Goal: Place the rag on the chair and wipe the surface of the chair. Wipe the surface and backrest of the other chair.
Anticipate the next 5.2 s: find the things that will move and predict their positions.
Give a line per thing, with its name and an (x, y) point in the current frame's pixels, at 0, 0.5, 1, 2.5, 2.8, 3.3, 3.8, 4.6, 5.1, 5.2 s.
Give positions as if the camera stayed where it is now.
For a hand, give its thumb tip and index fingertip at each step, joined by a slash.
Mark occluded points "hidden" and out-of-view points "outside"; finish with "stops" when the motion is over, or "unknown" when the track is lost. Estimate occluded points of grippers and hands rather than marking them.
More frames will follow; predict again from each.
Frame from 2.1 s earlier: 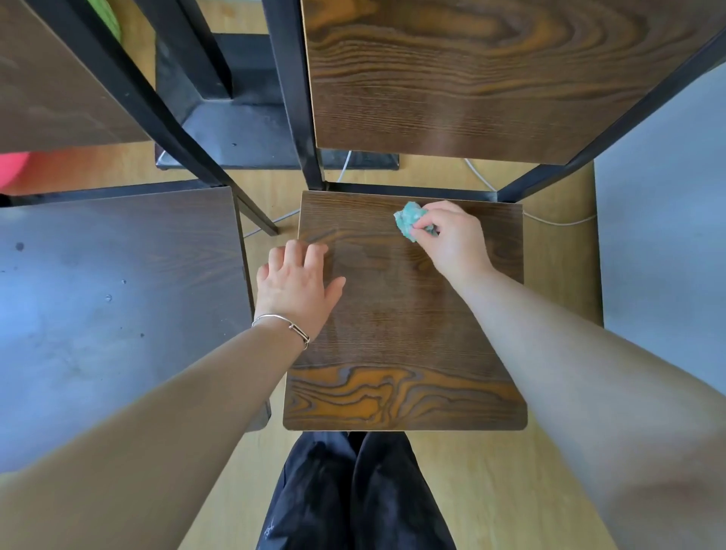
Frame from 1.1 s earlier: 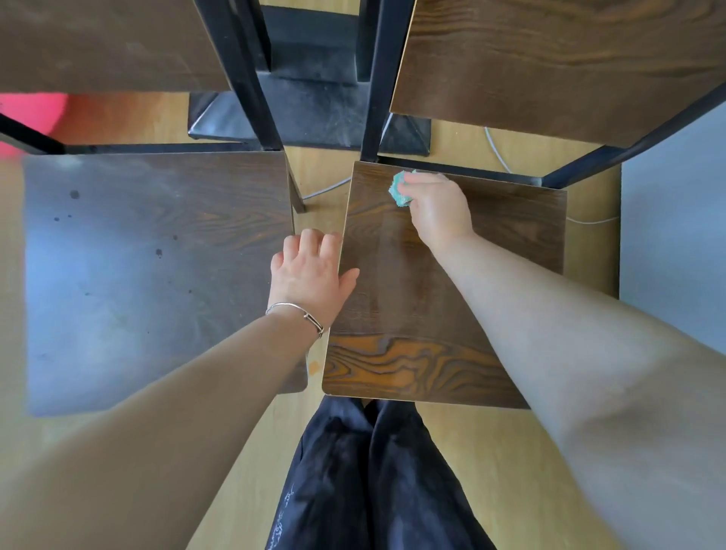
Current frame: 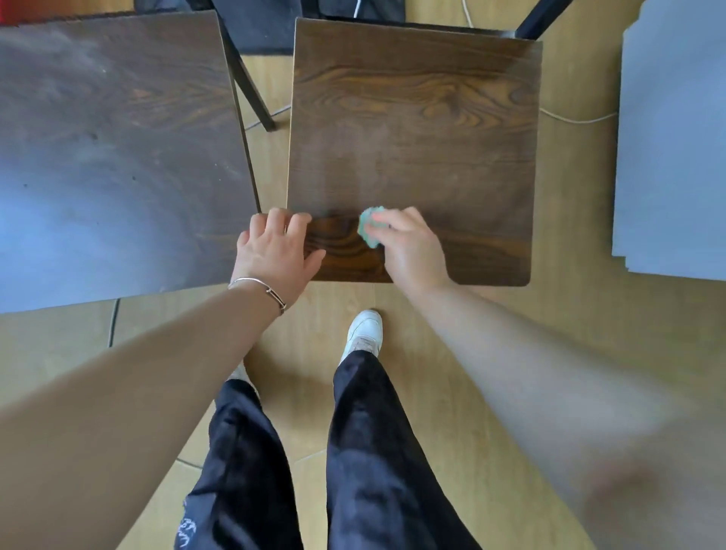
small teal rag: (370, 227) (496, 257) (313, 265) (20, 197) (23, 198) (30, 221) (21, 164) (114, 208) (122, 205) (126, 204)
left hand: (319, 246)/(304, 217) (299, 257)/(287, 222) (229, 261)/(218, 224) (1, 233)/outside outside outside outside (20, 256)/(40, 256) (89, 216)/(86, 185) (95, 210)/(100, 192)
right hand: (387, 238)/(369, 232) (507, 276)/(501, 255) (333, 292)/(314, 265) (24, 186)/(42, 185) (27, 179)/(59, 184) (56, 223)/(58, 182) (102, 152)/(116, 151) (173, 223)/(162, 213) (156, 187)/(156, 189) (155, 177)/(154, 180)

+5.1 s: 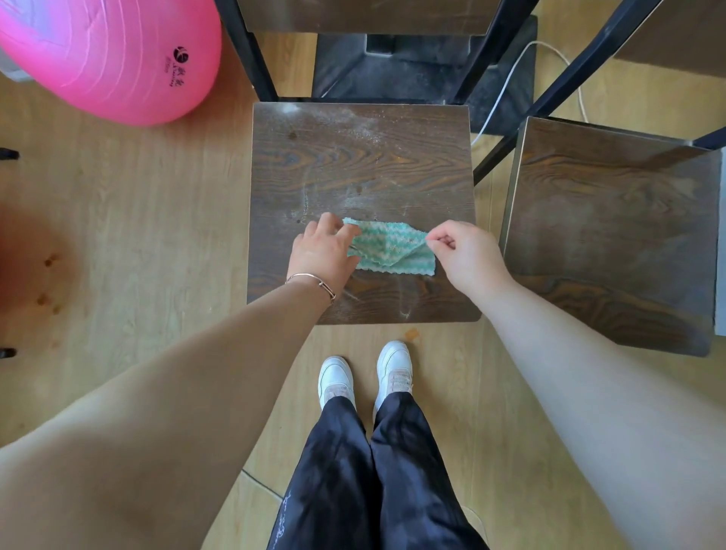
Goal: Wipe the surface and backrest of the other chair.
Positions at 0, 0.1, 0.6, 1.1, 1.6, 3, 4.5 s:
small teal rag: (390, 247) (392, 247) (387, 215) (397, 153) (373, 253) (323, 253) (257, 257)
left hand: (356, 253)/(354, 227) (357, 248)/(358, 233) (340, 191)/(341, 196) (329, 164)/(325, 162) (338, 269)/(336, 266) (275, 270)/(255, 245) (192, 244)/(186, 227)
right hand: (435, 237)/(429, 239) (438, 230)/(430, 231) (457, 182)/(447, 184) (480, 143)/(481, 123) (445, 249)/(441, 238) (334, 278)/(321, 255) (261, 274)/(268, 275)

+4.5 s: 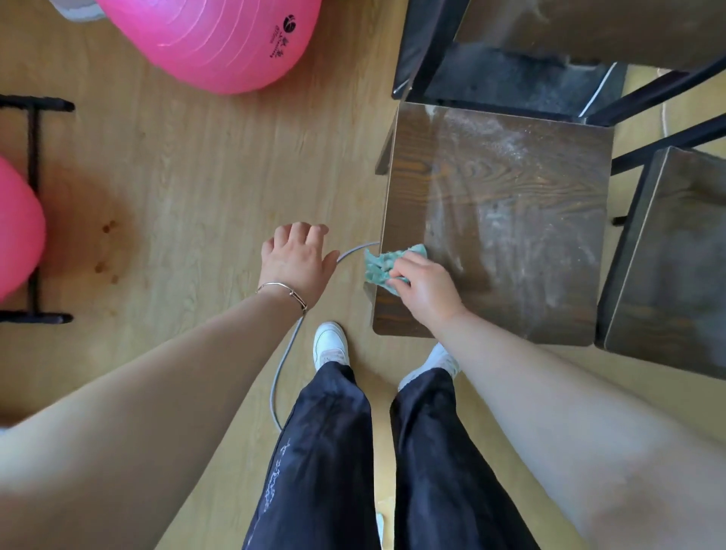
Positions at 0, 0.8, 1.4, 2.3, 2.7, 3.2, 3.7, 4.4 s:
small teal rag: (390, 266) (424, 157) (421, 129) (418, 310) (462, 110) (446, 174) (434, 311) (489, 109)
left hand: (334, 250)/(321, 229) (370, 228)/(352, 209) (378, 209)/(358, 193) (387, 270)/(368, 254) (417, 217)/(396, 201) (424, 215)/(403, 199) (416, 292)/(395, 273) (444, 214)/(422, 199)
right hand: (392, 283)/(402, 286) (424, 167)/(430, 171) (428, 126)/(438, 125) (418, 323)/(433, 330) (475, 108)/(479, 119) (458, 168)/(467, 165) (446, 314)/(450, 320) (510, 93)/(510, 104)

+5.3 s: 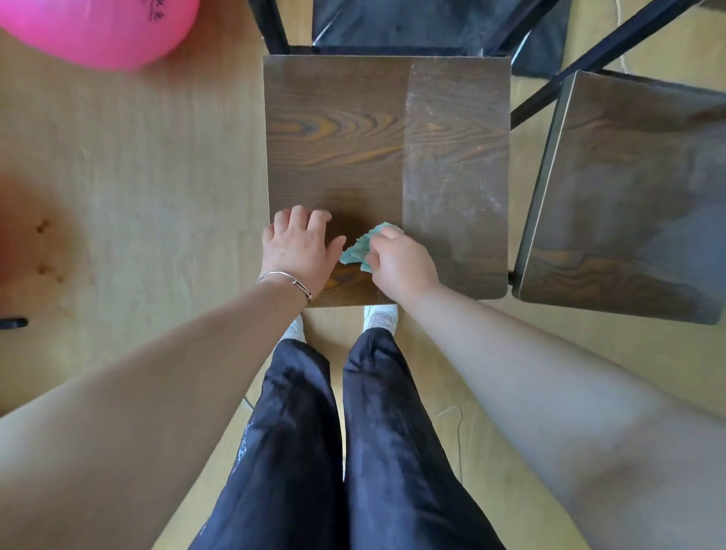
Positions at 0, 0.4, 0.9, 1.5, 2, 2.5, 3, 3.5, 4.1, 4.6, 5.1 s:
small teal rag: (363, 247) (370, 271) (397, 68) (397, 208) (392, 293) (427, 67) (431, 113) (421, 267) (452, 141) (466, 68) (454, 221)
left hand: (339, 235)/(323, 216) (346, 256)/(331, 237) (362, 181)/(343, 165) (364, 203)/(347, 186) (370, 249)/(353, 230) (391, 162)/(371, 146) (411, 156)/(391, 140) (409, 228)/(392, 207) (420, 191)/(403, 169) (428, 163)/(408, 145) (440, 186)/(421, 166)
right hand: (374, 252)/(378, 249) (375, 276)/(389, 283) (410, 52)/(417, 44) (408, 211)/(419, 214) (404, 298)/(413, 300) (444, 56)/(450, 59) (444, 107)/(450, 114) (433, 274)/(439, 277) (461, 143)/(467, 148) (478, 60)/(480, 64) (466, 222)/(472, 229)

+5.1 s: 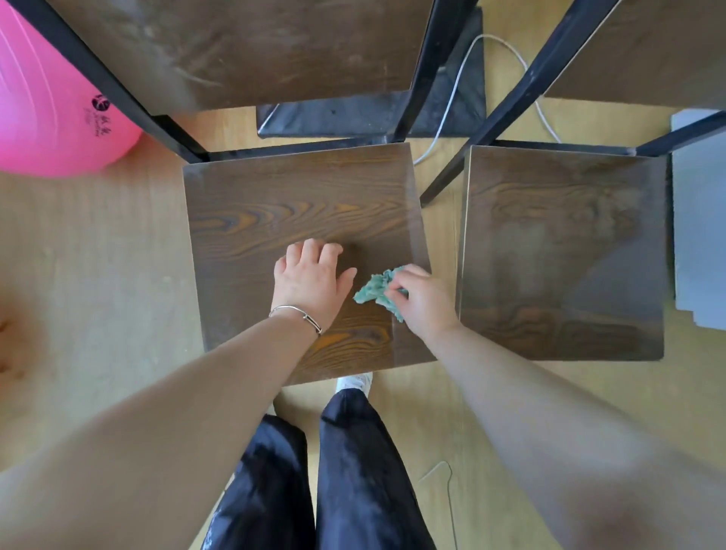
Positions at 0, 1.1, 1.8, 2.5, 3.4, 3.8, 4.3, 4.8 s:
small teal rag: (379, 291) (392, 168) (421, 332) (315, 354) (191, 364) (407, 293) (411, 305) (268, 314)
left hand: (351, 267)/(335, 248) (362, 220)/(346, 204) (344, 302)/(331, 281) (218, 336)/(209, 315) (141, 364)/(130, 346) (286, 327)/(275, 307) (274, 327)/(261, 307) (147, 360)/(137, 343)
right hand: (391, 291)/(396, 297) (407, 164)/(410, 168) (431, 337)/(438, 346) (327, 364)/(326, 371) (204, 368)/(205, 373) (417, 300)/(416, 302) (422, 315)/(418, 318) (279, 319)/(281, 326)

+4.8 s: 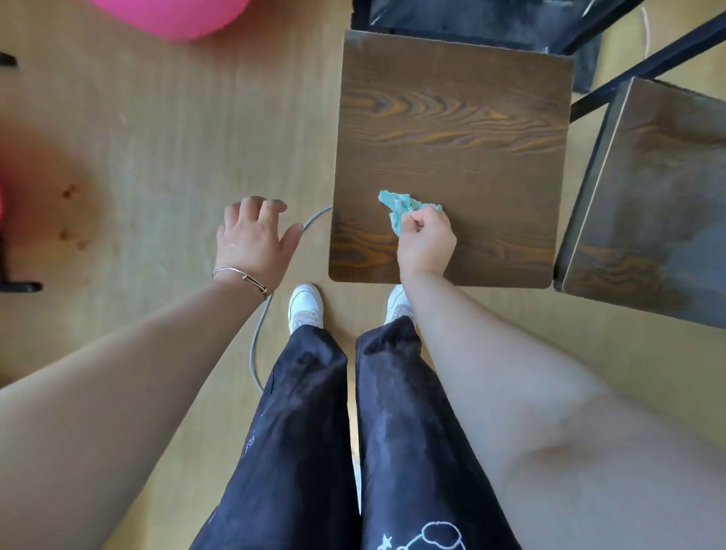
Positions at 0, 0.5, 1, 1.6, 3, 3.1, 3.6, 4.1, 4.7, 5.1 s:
small teal rag: (402, 209) (311, 217) (544, 210) (521, 191) (556, 80) (573, 68) (541, 49) (347, 37) (327, 154) (333, 246)
left hand: (296, 222)/(279, 207) (272, 222)/(255, 208) (409, 186)/(390, 170) (424, 181)/(407, 163) (466, 87)/(445, 73) (490, 71)/(469, 55) (439, 72)/(420, 57) (307, 89)/(287, 79) (289, 159)/(270, 146) (314, 216)/(298, 199)
right hand: (412, 216)/(412, 223) (319, 228)/(319, 231) (553, 216)/(552, 216) (533, 200)/(528, 202) (578, 78)/(571, 82) (596, 65)/(588, 71) (553, 51)/(547, 59) (358, 34)/(355, 43) (333, 158)/(339, 165) (341, 257)/(346, 258)

